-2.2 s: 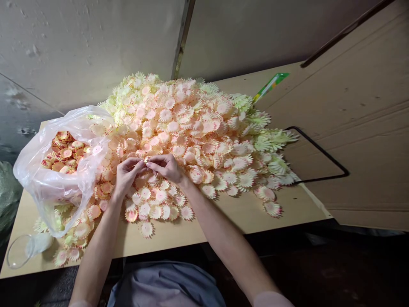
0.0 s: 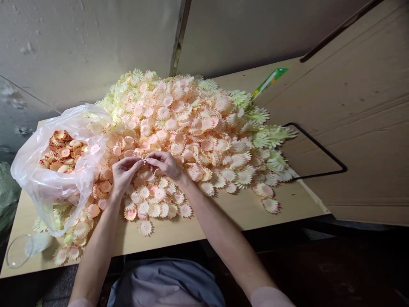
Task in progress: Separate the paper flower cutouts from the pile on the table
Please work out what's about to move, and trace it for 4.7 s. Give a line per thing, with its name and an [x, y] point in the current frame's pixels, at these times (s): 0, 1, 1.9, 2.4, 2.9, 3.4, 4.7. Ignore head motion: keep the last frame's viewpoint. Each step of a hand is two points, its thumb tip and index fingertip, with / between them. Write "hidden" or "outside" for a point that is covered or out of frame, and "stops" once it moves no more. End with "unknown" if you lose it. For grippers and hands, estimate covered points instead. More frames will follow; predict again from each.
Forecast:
left hand: [142, 163]/[140, 160] [143, 164]/[141, 160] [137, 159]/[136, 159] [134, 157]/[131, 157] [141, 162]/[135, 159] [138, 159]/[128, 159] [144, 165]/[139, 154]

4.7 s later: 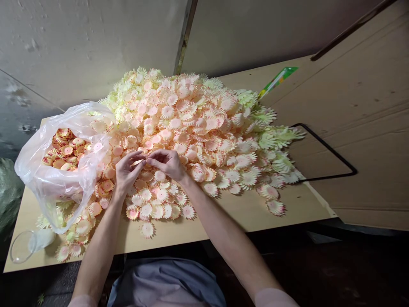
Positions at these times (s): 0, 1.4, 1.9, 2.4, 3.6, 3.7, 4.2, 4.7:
small stack of pink paper flower cutouts: [145, 155] [148, 157] [149, 159] [144, 157] [132, 156] [131, 156] [143, 158] [144, 160]
left hand: [147, 163]/[142, 153] [147, 164]/[141, 151] [145, 160]/[139, 154] [136, 159]/[139, 159] [129, 154]/[130, 157] [127, 153]/[127, 154] [140, 159]/[141, 156] [142, 159]/[145, 158]
right hand: [147, 163]/[147, 159] [150, 163]/[154, 159] [151, 162]/[156, 158] [154, 162]/[154, 160] [150, 161]/[153, 164] [151, 160]/[156, 166] [144, 166]/[143, 165] [145, 165]/[144, 165]

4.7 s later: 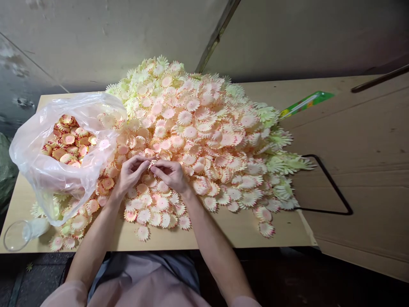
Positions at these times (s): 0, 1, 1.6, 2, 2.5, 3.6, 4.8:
left hand: [149, 163]/[152, 162] [150, 163]/[151, 162] [151, 167]/[151, 161] [152, 167]/[154, 162] [151, 166]/[153, 159] [153, 167]/[151, 167] [143, 158]/[141, 160]
right hand: [152, 170]/[149, 169] [154, 167]/[150, 165] [156, 164]/[152, 163] [156, 164]/[153, 164] [156, 165]/[153, 164] [155, 166]/[152, 166] [159, 163]/[157, 165]

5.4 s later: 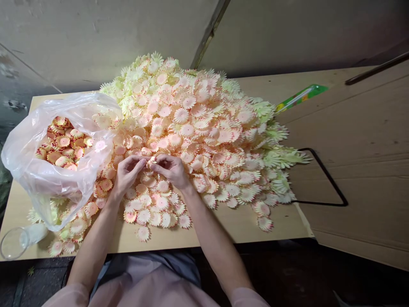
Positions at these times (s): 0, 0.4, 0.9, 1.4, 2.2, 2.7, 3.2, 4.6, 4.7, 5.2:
small stack of pink paper flower cutouts: [150, 160] [146, 160] [145, 156] [144, 160] [132, 161] hidden hidden hidden hidden hidden
pink paper flower cutout: [144, 234] [144, 234] [144, 234] [144, 234] [144, 234] [144, 234] [144, 234] [142, 231] [142, 228] [140, 212]
bunch of loose pink paper flowers: [158, 211] [158, 211] [158, 211] [158, 211] [158, 211] [158, 211] [157, 200] [155, 192] [157, 190] [155, 187]
left hand: [144, 162]/[145, 162] [139, 157]/[136, 160] [141, 159]/[139, 162] [137, 157]/[136, 160] [132, 153]/[131, 155] [142, 164]/[146, 161] [140, 171]/[143, 164] [137, 221]/[138, 219] [137, 219]/[137, 221] [117, 195]/[113, 185]
right hand: [151, 168]/[154, 167] [155, 166]/[161, 169] [154, 168]/[160, 164] [156, 166]/[158, 168] [154, 173]/[157, 178] [151, 169]/[150, 167] [148, 209]/[138, 204] [152, 200]/[147, 186] [158, 194]/[155, 179] [150, 200]/[138, 190]

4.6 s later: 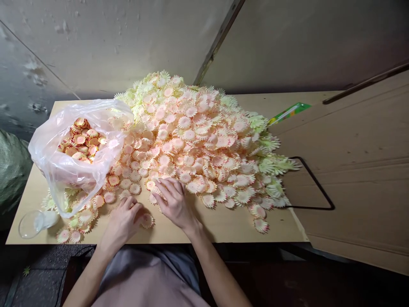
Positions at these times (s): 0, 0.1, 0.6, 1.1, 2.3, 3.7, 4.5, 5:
pink paper flower cutout: [147, 221] [146, 219] [146, 202] [146, 202] hidden hidden hidden hidden
small stack of red-edged paper flower cutouts: hidden hidden hidden [148, 185] [156, 158] stops
left hand: [143, 212]/[143, 212] [142, 212]/[142, 214] [127, 185]/[124, 176] [147, 193]/[147, 181] [157, 163]/[154, 161] [153, 158]/[153, 160] stops
right hand: [157, 194]/[153, 181] [163, 188]/[161, 175] [155, 194]/[144, 184] [154, 190]/[154, 183] [158, 157]/[157, 159] [156, 159]/[152, 157] [154, 159]/[155, 159] [157, 156]/[158, 157]

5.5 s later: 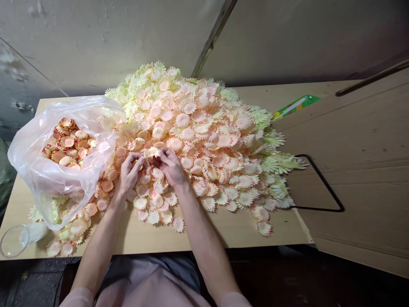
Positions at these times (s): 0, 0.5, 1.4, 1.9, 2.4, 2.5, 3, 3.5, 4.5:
small stack of red-edged paper flower cutouts: [152, 153] [149, 152] [147, 159] [147, 158] [146, 158] [146, 158] [146, 158] [146, 160] [149, 162]
right hand: [159, 153]/[160, 153] [158, 153]/[158, 154] [150, 162]/[147, 161] [149, 162]/[147, 162] [149, 161]/[147, 161] [149, 161]/[148, 161] [148, 164]/[146, 163] [148, 165]/[148, 167] [151, 163]/[150, 166]

